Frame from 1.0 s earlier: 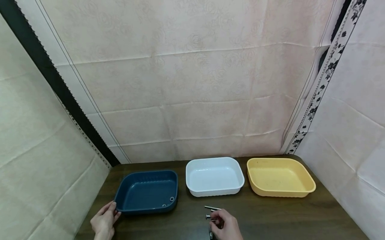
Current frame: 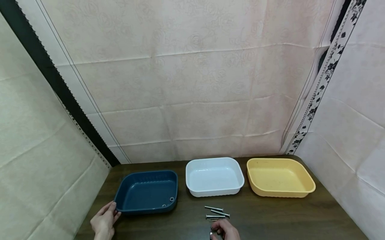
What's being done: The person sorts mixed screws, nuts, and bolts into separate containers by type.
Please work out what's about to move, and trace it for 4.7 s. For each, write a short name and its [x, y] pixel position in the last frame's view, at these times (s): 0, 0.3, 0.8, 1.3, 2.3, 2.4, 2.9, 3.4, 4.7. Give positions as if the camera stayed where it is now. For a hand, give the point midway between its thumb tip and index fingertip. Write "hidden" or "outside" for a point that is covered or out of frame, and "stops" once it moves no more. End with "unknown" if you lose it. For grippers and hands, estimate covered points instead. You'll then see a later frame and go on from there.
silver hex nut: [211, 235] [211, 235] [211, 235] [211, 234] [210, 233] [210, 232] [204, 220] [197, 204] [175, 194]
right hand: [210, 232] [210, 232] [209, 233] [208, 234] [207, 233] [207, 232] [200, 221] [193, 205] [172, 194]

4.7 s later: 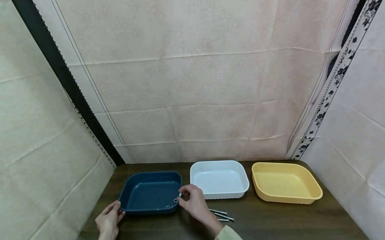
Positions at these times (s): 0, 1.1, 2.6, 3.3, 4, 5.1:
silver hex nut: [180, 195] [173, 194] [170, 202] stops
left hand: [117, 202] [117, 202] [117, 202] [118, 202] [120, 200] [192, 191]
right hand: [176, 195] [169, 195] [186, 191] [211, 197] [230, 201] [235, 211]

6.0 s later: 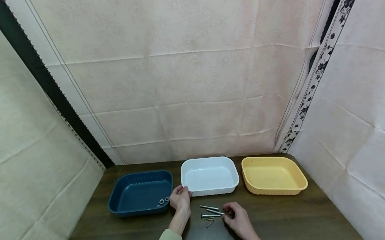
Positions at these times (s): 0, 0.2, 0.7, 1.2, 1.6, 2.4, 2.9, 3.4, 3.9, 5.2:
long silver bolt: [215, 212] [215, 212] [216, 211] [217, 212] [218, 211] [218, 207] [219, 197] [219, 190] [218, 184] [213, 186]
right hand: [221, 212] [221, 213] [221, 214] [221, 214] [222, 213] [224, 210] [225, 200] [225, 193] [223, 186] [222, 179]

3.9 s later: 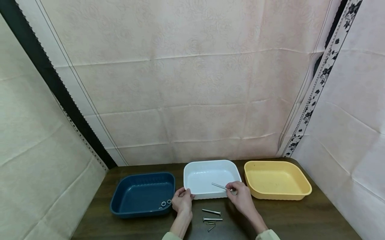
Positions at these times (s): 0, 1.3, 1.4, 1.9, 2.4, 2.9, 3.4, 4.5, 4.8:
right hand: [225, 189] [225, 182] [226, 183] [225, 195] [222, 205] [219, 207] [216, 208] [213, 212] [213, 212]

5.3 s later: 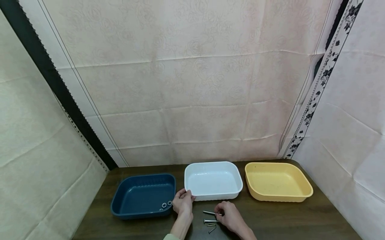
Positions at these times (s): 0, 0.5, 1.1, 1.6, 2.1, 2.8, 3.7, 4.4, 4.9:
long silver bolt: [212, 213] [213, 211] [214, 207] [214, 203] [216, 196] [220, 188] [221, 192] stops
right hand: [214, 215] [215, 212] [216, 210] [216, 206] [218, 198] [221, 190] [224, 186] [222, 203] [220, 211]

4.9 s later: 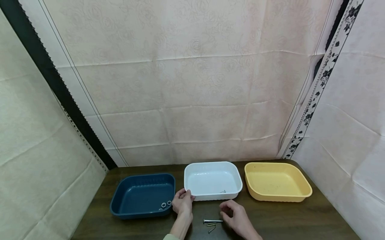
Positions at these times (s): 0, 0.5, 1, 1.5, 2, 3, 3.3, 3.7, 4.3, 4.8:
long silver bolt: [213, 221] [213, 221] [213, 221] [213, 221] [213, 221] [213, 222] [214, 221] [215, 214] [218, 198] [221, 189]
right hand: [219, 211] [217, 216] [217, 219] [215, 219] [215, 221] [215, 221] [216, 220] [217, 214] [222, 200] [224, 192]

